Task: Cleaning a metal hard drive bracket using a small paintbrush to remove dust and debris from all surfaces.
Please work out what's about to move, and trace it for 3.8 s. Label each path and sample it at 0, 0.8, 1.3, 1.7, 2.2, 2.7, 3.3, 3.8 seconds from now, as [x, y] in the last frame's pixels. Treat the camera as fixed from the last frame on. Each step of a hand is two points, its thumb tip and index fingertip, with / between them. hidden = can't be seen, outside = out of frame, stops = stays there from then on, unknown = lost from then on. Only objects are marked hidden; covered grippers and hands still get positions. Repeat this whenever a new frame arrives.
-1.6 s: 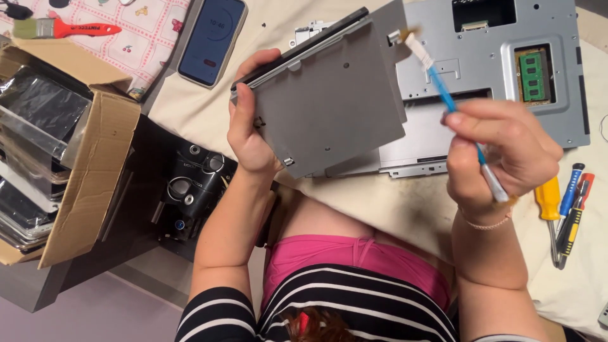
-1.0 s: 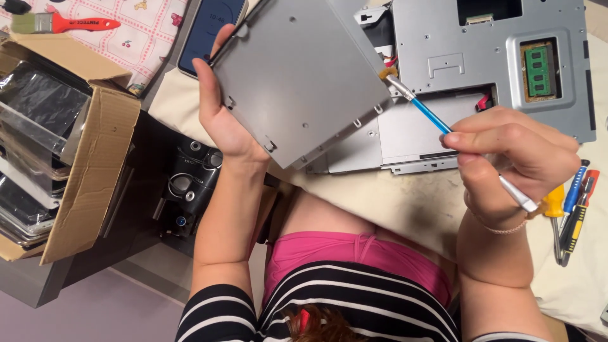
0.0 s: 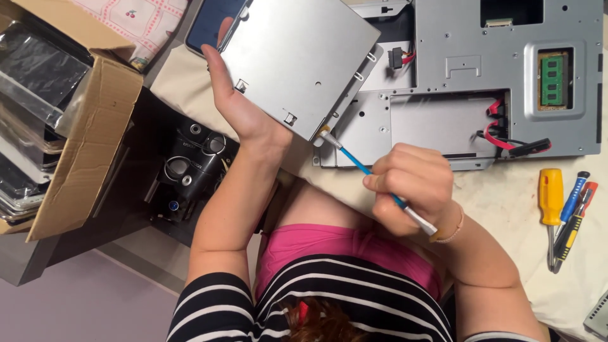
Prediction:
grey metal drive bracket: [296, 59] [299, 58] [339, 69] [332, 67] [339, 71] [347, 74] [362, 86] [364, 77]
small blue-handled paintbrush: [380, 183] [373, 197] [382, 169] [435, 133] [409, 150] [388, 166] [421, 114] [470, 69]
left hand: [205, 49]/[232, 19] [213, 48]/[243, 23] [277, 61]/[287, 29] [267, 58]/[282, 27] [275, 64]/[290, 31] [284, 69]/[305, 36] [292, 80]/[327, 49] [261, 65]/[293, 43]
right hand: [387, 179]/[374, 186] [380, 195]/[363, 199] [391, 164]/[375, 171] [443, 127]/[425, 125] [418, 150]/[399, 152] [401, 160]/[384, 166] [436, 118]/[424, 114] [437, 102]/[473, 78]

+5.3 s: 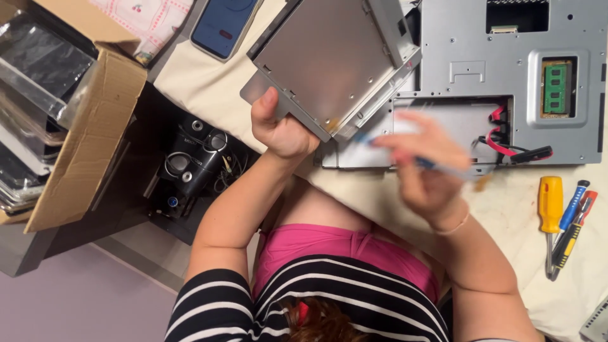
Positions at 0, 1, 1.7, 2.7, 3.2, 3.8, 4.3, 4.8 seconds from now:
grey metal drive bracket: [331, 62] [343, 69] [334, 71] [349, 77] [369, 87] [374, 94] [357, 87] [321, 73]
small blue-handled paintbrush: [407, 154] [380, 162] [388, 172] [399, 157] [445, 131] [496, 114] [488, 140] [471, 149]
left hand: [269, 92]/[291, 59] [276, 100]/[311, 73] [285, 112]/[295, 71] [304, 126]/[303, 93] [334, 141]/[342, 92] [326, 127]/[338, 85] [291, 113]/[301, 75] [254, 96]/[265, 67]
right hand: [405, 147]/[389, 145] [368, 159]/[371, 158] [381, 162]/[380, 168] [396, 161]/[388, 149] [445, 144]/[442, 133] [488, 123]/[489, 114] [485, 134]/[476, 127] [469, 142]/[453, 141]

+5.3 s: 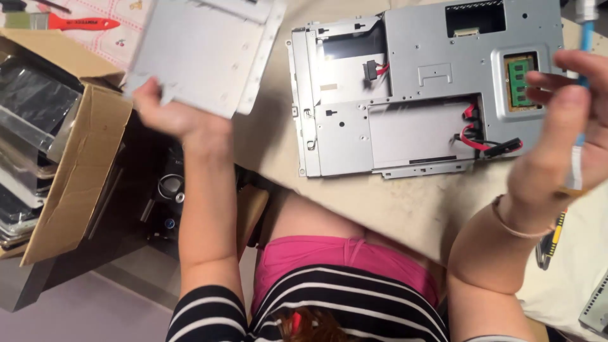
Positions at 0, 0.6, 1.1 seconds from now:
grey metal drive bracket: [207, 49] outside outside
left hand: [158, 78]/[162, 39] outside outside
right hand: [572, 87]/[564, 58] outside outside

